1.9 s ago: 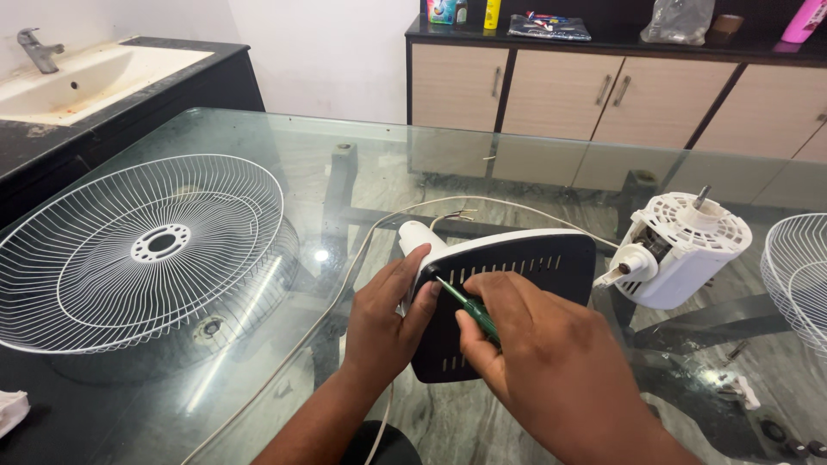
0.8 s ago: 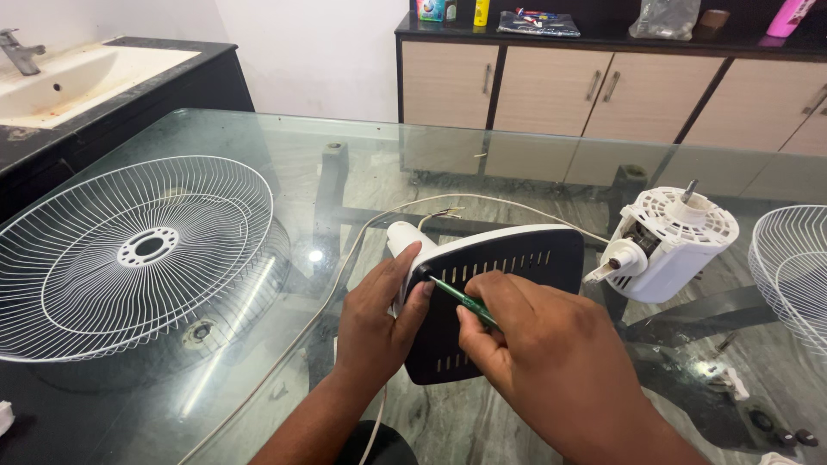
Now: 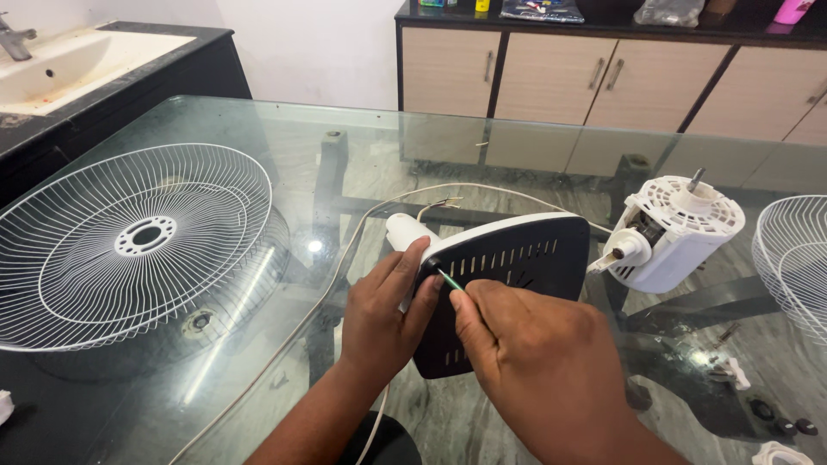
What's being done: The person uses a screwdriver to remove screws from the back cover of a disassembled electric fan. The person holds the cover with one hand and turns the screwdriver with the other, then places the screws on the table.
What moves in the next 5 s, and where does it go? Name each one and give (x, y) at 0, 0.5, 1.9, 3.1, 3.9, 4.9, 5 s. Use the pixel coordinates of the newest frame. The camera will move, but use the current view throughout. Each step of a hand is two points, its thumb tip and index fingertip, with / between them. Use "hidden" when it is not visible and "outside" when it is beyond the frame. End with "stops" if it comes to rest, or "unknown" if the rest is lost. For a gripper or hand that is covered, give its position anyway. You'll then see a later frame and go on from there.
fan base with black vented cover: (501, 282) (499, 279) (491, 286) (509, 302) (509, 302) (491, 292) (488, 293)
green screwdriver: (455, 285) (458, 290) (478, 253) outside hidden (751, 417) (735, 411)
left hand: (437, 279)/(427, 237) (433, 276)/(424, 234) (425, 273)/(412, 239) (370, 291)/(396, 257) (442, 375)/(438, 393) (427, 378)/(410, 357) (431, 371)/(412, 354)
right hand: (455, 303)/(472, 303) (462, 319)/(478, 304) (495, 305)/(470, 270) outside (801, 456)/(826, 452) (761, 410)/(774, 407) (740, 386)/(734, 388)

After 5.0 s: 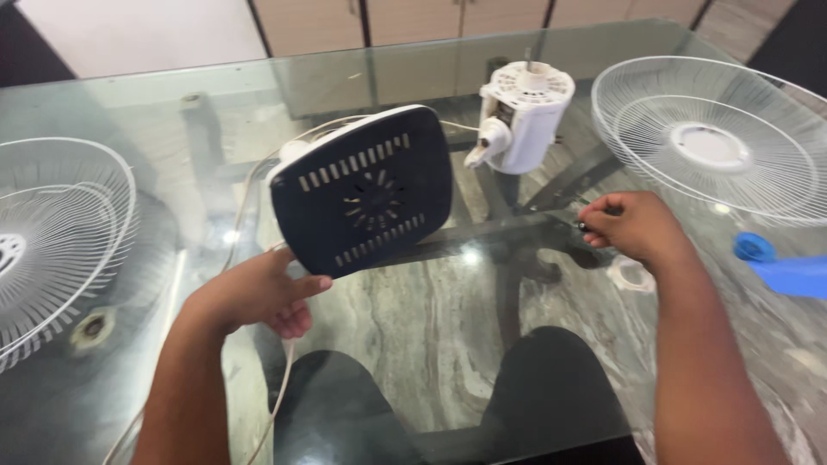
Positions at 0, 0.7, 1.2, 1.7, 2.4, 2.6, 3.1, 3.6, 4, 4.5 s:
fan base with black vented cover: (362, 194) (366, 189) (376, 176) (389, 155) (397, 161) (402, 165) (405, 167) stops
green screwdriver: (586, 237) (469, 228) (411, 240) (394, 251) (390, 236) (392, 240) (394, 239) (392, 239) (397, 236) (398, 235)
small black rubber foot with screw: (583, 226) (462, 234) (397, 260) (382, 276) (377, 266) stops
left hand: (333, 278)/(318, 273) (323, 227)/(318, 226) (327, 210)/(341, 226) (320, 195)/(343, 222) (334, 212)/(365, 222) (340, 214)/(368, 225) (344, 213)/(367, 233) (346, 213)/(366, 235) stops
right hand: (584, 216)/(583, 220) (475, 230)/(459, 229) (399, 263)/(395, 258) (383, 285)/(381, 271) (382, 275)/(377, 258) (383, 273)/(375, 255) (382, 274)/(381, 261) stops

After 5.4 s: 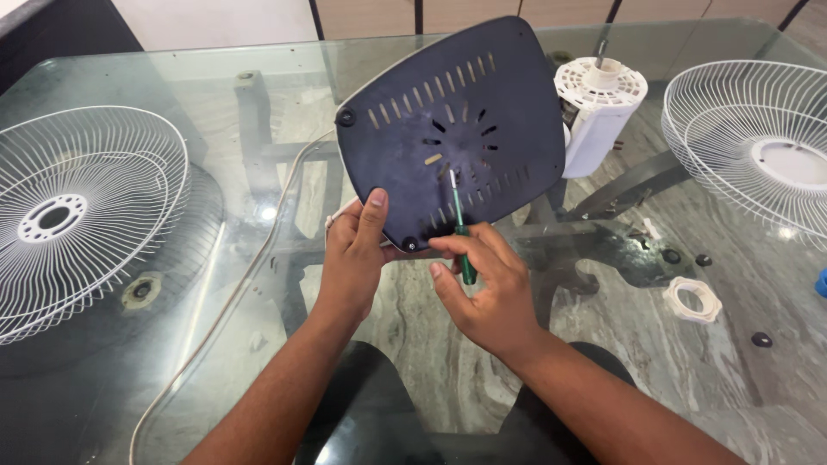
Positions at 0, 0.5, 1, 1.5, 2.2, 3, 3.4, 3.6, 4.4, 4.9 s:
fan base with black vented cover: (451, 133) (376, 81) (374, 74) stops
green screwdriver: (461, 230) (433, 162) (416, 150) (415, 147) (405, 158) (387, 169) (379, 171) (375, 172) (358, 178) (364, 177)
small black rubber foot with screw: (410, 244) (375, 206) (380, 202) stops
left hand: (374, 192)/(405, 201) (334, 170)/(364, 164) (362, 191)/(365, 161) (366, 194)/(364, 161) stops
right hand: (435, 267)/(435, 245) (414, 218)/(405, 162) (393, 157)/(409, 145) (395, 170)/(403, 153) (387, 183)/(393, 159) (377, 202)/(337, 140) (389, 207)/(325, 152) (366, 201)/(336, 163) (379, 191)/(343, 147) (377, 193)/(342, 142)

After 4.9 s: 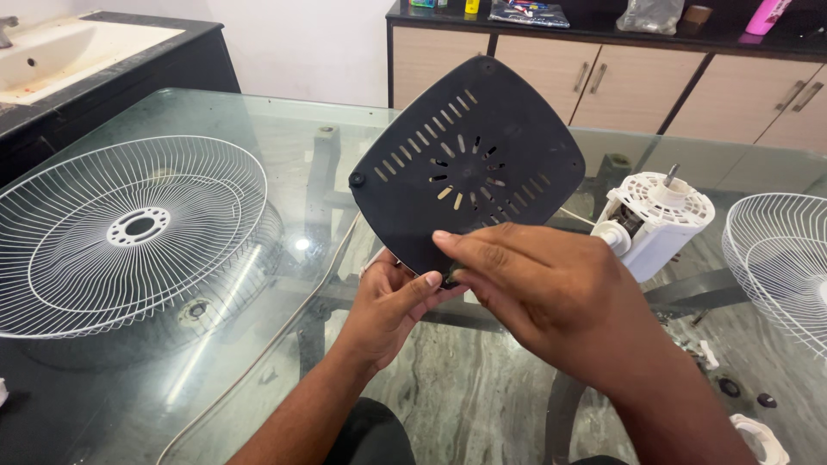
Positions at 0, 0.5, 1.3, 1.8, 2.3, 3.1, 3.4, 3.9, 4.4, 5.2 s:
fan base with black vented cover: (467, 167) (467, 167) (474, 169) (483, 171) (473, 171) (453, 187) (426, 184) (420, 196) stops
green screwdriver: (456, 271) (457, 271) (459, 275) (471, 268) (470, 287) (450, 299) (441, 289) (437, 295) (443, 300) (435, 309)
small black rubber foot with screw: (448, 282) (448, 281) hidden hidden hidden (428, 297) (415, 286) hidden hidden hidden
left hand: (436, 273)/(436, 240) (435, 275)/(433, 239) (440, 273)/(438, 240) (446, 278)/(443, 243) (439, 273)/(436, 239) (425, 254)/(434, 245) (412, 249)/(417, 239) (406, 258)/(406, 249) stops
right hand: (463, 286)/(446, 239) (460, 279)/(450, 243) (464, 295)/(444, 256) (450, 291)/(459, 252) (449, 306)/(465, 274) (463, 318)/(470, 294) (450, 305)/(454, 285) (440, 311)/(447, 292) (434, 308)/(445, 303) (429, 323)/(444, 303)

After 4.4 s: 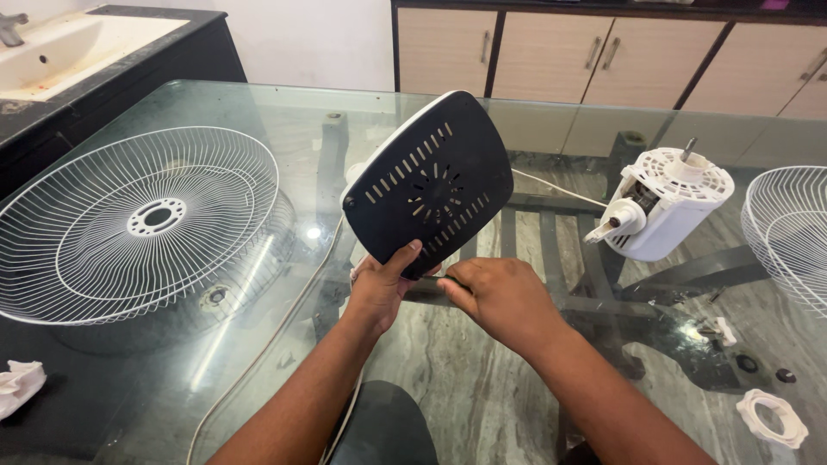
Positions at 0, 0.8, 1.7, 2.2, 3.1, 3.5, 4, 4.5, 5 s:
green screwdriver: (451, 278) (443, 287) (452, 285) (432, 280) (445, 290) (435, 281) (449, 283) (443, 284) (443, 288)
right hand: (442, 286)/(452, 281) (438, 300)/(452, 282) (445, 293)/(456, 282) (434, 289)/(454, 299) (436, 297)/(449, 284) (437, 288)/(456, 299) (443, 292)/(450, 280) (439, 293)/(443, 283) (435, 297)/(441, 286)

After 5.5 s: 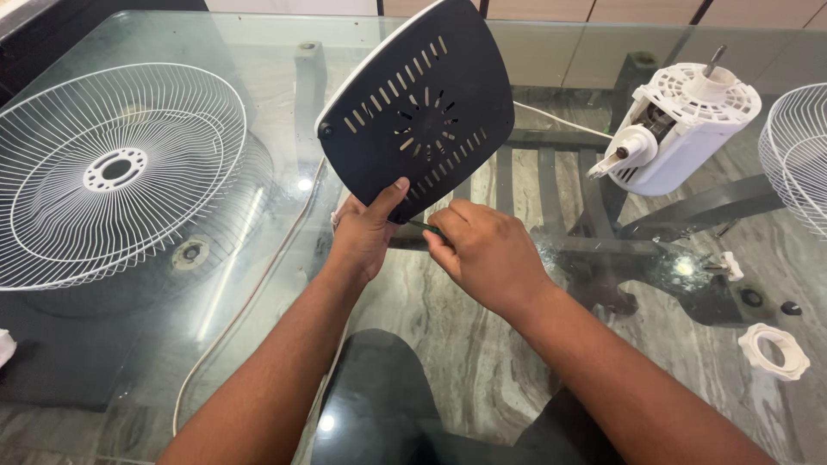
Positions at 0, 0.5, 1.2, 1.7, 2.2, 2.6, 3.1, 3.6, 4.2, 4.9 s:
fan base with black vented cover: (416, 111) (423, 116) (421, 114) (417, 114) (420, 118) (419, 122) (433, 129) (431, 128) (457, 145) (460, 158)
green screwdriver: (433, 231) (418, 228) (422, 231) (425, 232) (417, 227) (419, 230) (421, 234) (441, 243) (579, 177) (587, 155)
left hand: (401, 183)/(400, 169) (405, 185)/(403, 174) (404, 185)/(400, 172) (401, 184)/(396, 171) (403, 185)/(401, 175) (402, 186)/(401, 175) (412, 192)/(408, 181) (408, 193)/(406, 179) (424, 203)/(417, 185) (419, 201)/(420, 188)
right hand: (426, 238)/(440, 231) (421, 234)/(434, 239) (417, 240)/(440, 242) (424, 244)/(434, 232) (421, 236)/(430, 239) (426, 245)/(432, 237) (423, 239)/(432, 251) (426, 237)/(434, 240) (561, 171)/(567, 171) (578, 162)/(576, 159)

